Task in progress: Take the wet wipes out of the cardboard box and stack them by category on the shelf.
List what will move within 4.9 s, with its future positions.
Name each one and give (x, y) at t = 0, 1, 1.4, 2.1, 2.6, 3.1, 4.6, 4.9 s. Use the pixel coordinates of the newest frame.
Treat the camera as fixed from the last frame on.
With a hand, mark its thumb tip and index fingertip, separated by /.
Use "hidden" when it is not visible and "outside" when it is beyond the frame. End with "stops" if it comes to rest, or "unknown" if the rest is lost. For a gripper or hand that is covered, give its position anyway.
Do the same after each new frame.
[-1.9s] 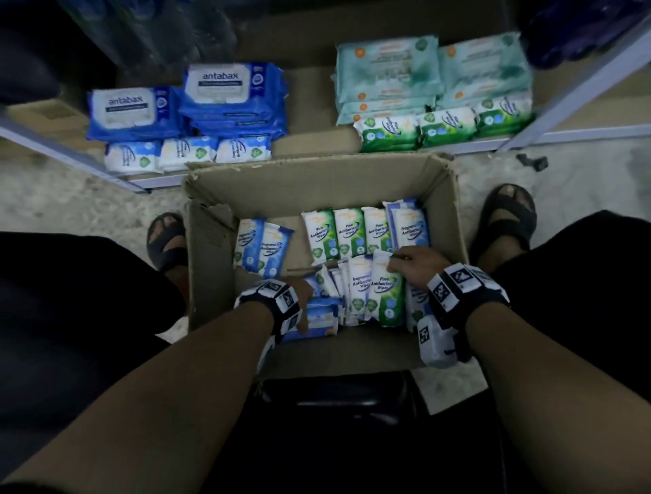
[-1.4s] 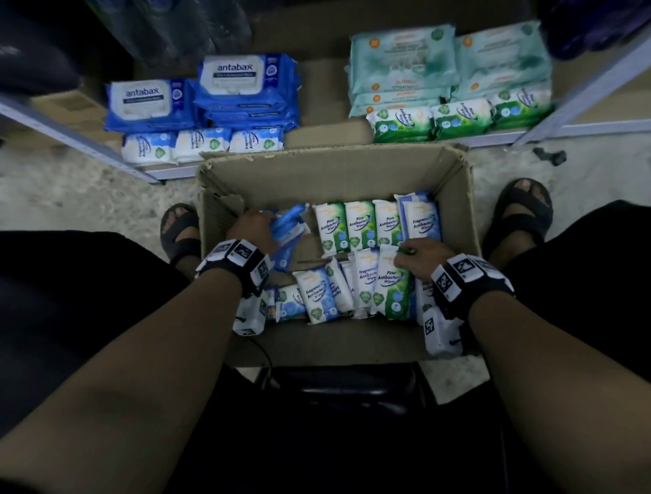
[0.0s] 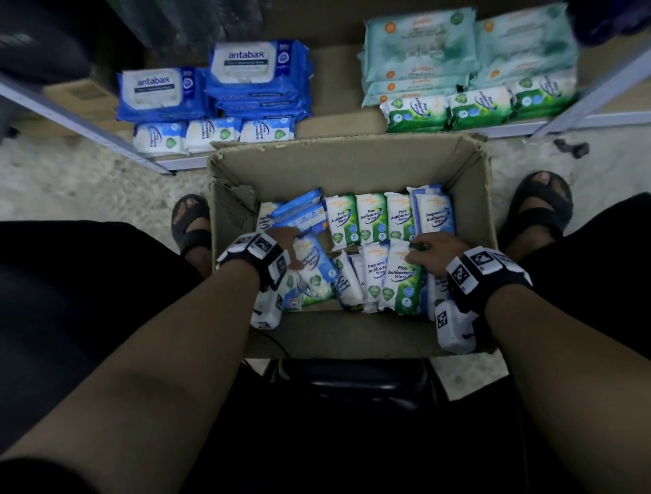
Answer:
green and white wipes pack: (403, 278) (401, 274) (406, 277) (376, 251) (371, 268) (374, 273) (318, 276) (318, 276)
green and white wipes pack: (313, 293) (321, 291) (319, 293) (348, 243) (348, 272) (353, 281) hidden hidden
blue and white wipes pack: (315, 268) (302, 206) stops
left hand: (305, 261)/(295, 224) (318, 278)/(319, 265) (318, 294)/(313, 279) (363, 208)/(358, 218) (366, 260)/(368, 236) (370, 266)/(368, 252) (289, 250)/(270, 241) (282, 267)/(273, 266)
right hand: (403, 254)/(413, 240) (404, 254)/(409, 245) (400, 256)/(406, 239) (390, 227)/(393, 218) (383, 241)/(405, 234) (376, 251)/(385, 246) (330, 262)/(330, 249) (337, 263)/(341, 254)

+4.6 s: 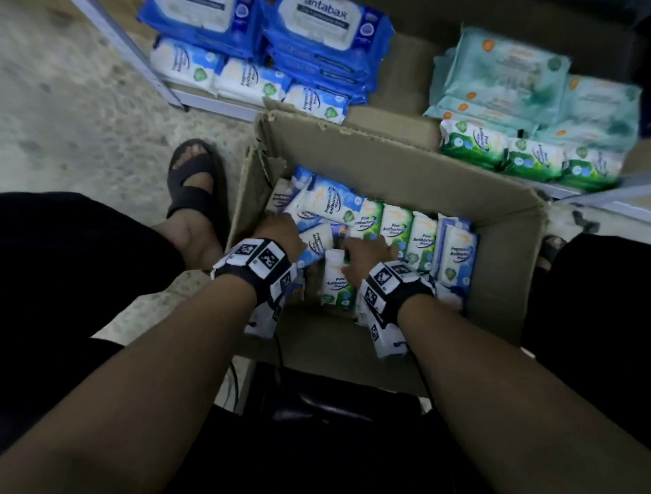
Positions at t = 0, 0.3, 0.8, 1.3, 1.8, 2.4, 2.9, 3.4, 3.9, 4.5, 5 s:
blue and white wipes pack: (333, 201) (333, 201) (333, 201) (333, 201) (333, 201) (333, 201) (333, 201) (328, 196) (323, 209) (362, 226) (390, 301)
blue and white wipes pack: (302, 209) (302, 209) (302, 209) (302, 209) (302, 209) (302, 209) (302, 209) (303, 207) (305, 217) (333, 251) (347, 285)
blue and white wipes pack: (315, 244) (310, 256) (310, 256) (312, 258) (315, 266) (394, 230) (394, 222) stops
blue and white wipes pack: (457, 257) (457, 257) (457, 257) (457, 257) (457, 257) (445, 223) (443, 230) stops
left hand: (303, 241)/(284, 224) (290, 257)/(279, 252) (288, 259)/(280, 255) (291, 260)/(283, 253) (310, 261)/(294, 264) (390, 233)/(378, 232) (363, 244)/(364, 239) (309, 222)/(296, 195) (299, 218)/(294, 197) (339, 246)/(336, 233) (344, 260)/(345, 253)
right hand: (344, 267)/(345, 252) (349, 269)/(354, 260) (337, 289)/(320, 274) (348, 291)/(333, 273) (382, 294)/(370, 254) (467, 234)/(474, 228) (406, 260)/(400, 238) (344, 217)/(347, 189) (327, 218)/(341, 192) (357, 226)/(379, 202) (419, 289)/(440, 273)

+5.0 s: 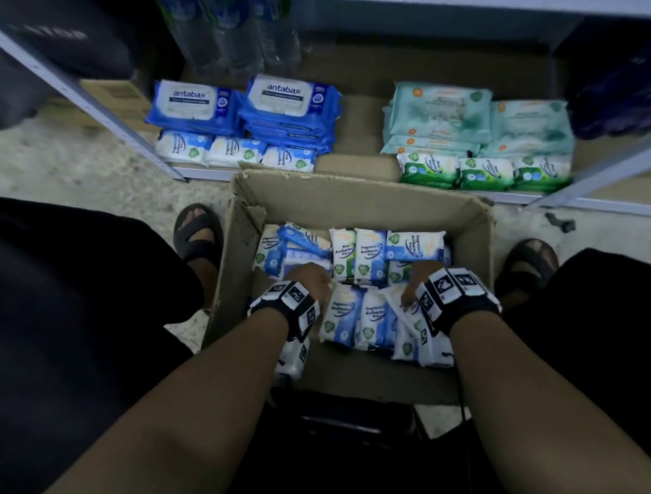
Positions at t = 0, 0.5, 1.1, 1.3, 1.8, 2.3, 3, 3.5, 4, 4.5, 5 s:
blue and white wipes pack: (305, 239) (303, 238) (297, 244) (300, 251) (354, 223) (408, 219) (385, 234) (365, 246) (347, 253) (311, 257) (315, 253)
blue and white wipes pack: (305, 261) (306, 257) (296, 265) (296, 278) (325, 270) (372, 260) (347, 248) (330, 249) (339, 268) hidden hidden
left hand: (326, 285)/(329, 280) (297, 269)/(292, 248) (305, 273)/(297, 270) (301, 290)/(291, 282) (339, 251)/(339, 249) (369, 267)/(360, 242) (328, 222)/(319, 218) (323, 215)/(342, 227) (333, 244)/(332, 248) (299, 270)/(292, 259) (304, 261)/(303, 253)
right hand: (402, 304)/(417, 286) (325, 260)/(333, 239) (307, 265)/(316, 251) (300, 272)/(322, 246) (344, 248)/(353, 237) (399, 239)/(406, 223) (406, 243)/(412, 226) (381, 252)/(408, 219) (360, 254)/(363, 254) (313, 250)/(324, 228) (321, 242)/(316, 219)

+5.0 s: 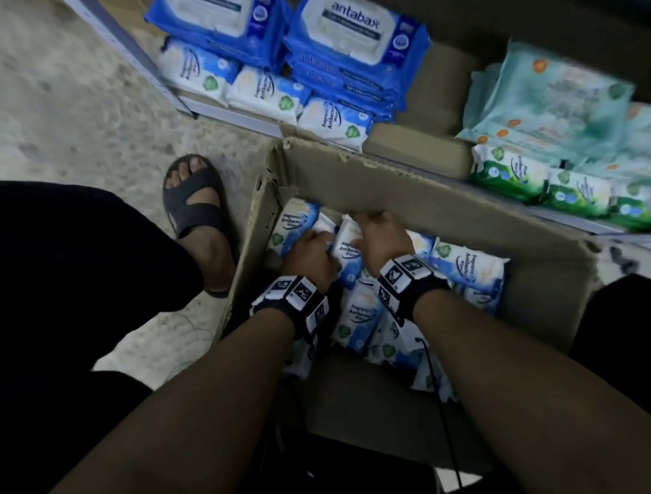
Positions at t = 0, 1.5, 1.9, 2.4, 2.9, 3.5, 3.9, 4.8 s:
blue and white wipes pack: (321, 226) (317, 259) (331, 270) (401, 282) (403, 283) (423, 272) (429, 299) (368, 300)
blue and white wipes pack: (293, 226) (293, 226) (298, 225) (303, 224) (299, 226) (332, 233) (409, 276) (352, 289)
left hand: (331, 256)/(330, 243) (317, 270)/(310, 244) (339, 258)/(332, 239) (308, 249)/(295, 229) (306, 248)/(279, 218) (346, 253)/(331, 247) (421, 300)/(423, 286) (356, 335)/(355, 280)
right hand: (357, 237)/(354, 206) (359, 273)/(345, 229) (337, 280)/(346, 253) (407, 282)/(423, 285) (410, 284)/(425, 272) (432, 280)/(449, 260) (453, 326)/(453, 298) (388, 316)/(391, 280)

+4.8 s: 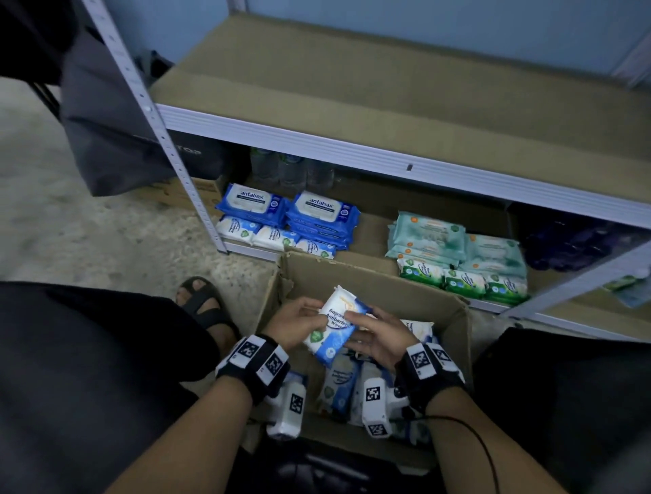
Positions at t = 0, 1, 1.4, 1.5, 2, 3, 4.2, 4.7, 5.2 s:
blue and white wipes pack: (418, 331) (418, 331) (418, 331) (418, 331) (418, 331) (418, 331) (418, 333) (398, 338) (397, 338)
blue and white wipes pack: (336, 326) (301, 324) (300, 323) (300, 322) (297, 320) (310, 318) stops
blue and white wipes pack: (325, 318) (312, 329) hidden hidden hidden hidden hidden hidden hidden
left hand: (327, 327)/(326, 311) (277, 304)/(277, 287) (276, 304)/(276, 286) (276, 305)/(276, 286) (277, 306)/(276, 287) (276, 307)/(276, 289) (329, 316)/(325, 299) (372, 344)/(357, 333) (381, 341)/(374, 348)
right hand: (343, 320)/(345, 309) (301, 319)/(313, 306) (298, 312)/(306, 303) (300, 311)/(310, 301) (296, 334)/(292, 313) (322, 337)/(332, 315) (381, 335)/(390, 317) (416, 347)/(422, 333) (414, 349)/(422, 333)

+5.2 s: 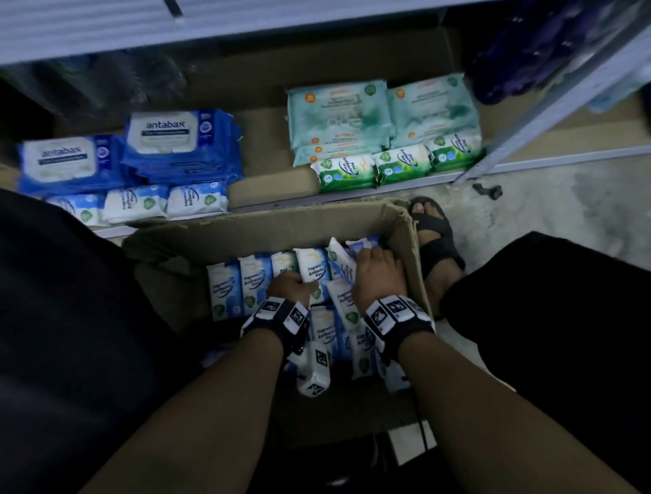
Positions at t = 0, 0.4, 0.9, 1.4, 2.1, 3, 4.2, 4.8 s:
blue and white wipes pack: (342, 261) (292, 269) (274, 282) (263, 294) (232, 298) (216, 298) hidden hidden
blue and white wipes pack: (363, 249) (348, 261) (292, 294) (261, 299) (237, 304) (199, 291) stops
left hand: (320, 281)/(312, 294) (286, 265)/(282, 265) (239, 274)/(266, 290) (254, 318)/(246, 297) (119, 293)/(106, 280) (134, 285)/(137, 267) stops
right hand: (358, 279)/(363, 253) (354, 259)/(368, 247) (320, 277)/(328, 273) (283, 298)/(304, 275) (241, 297)/(252, 282) (197, 280)/(203, 262) (218, 318)/(197, 291) (220, 316)/(196, 288)

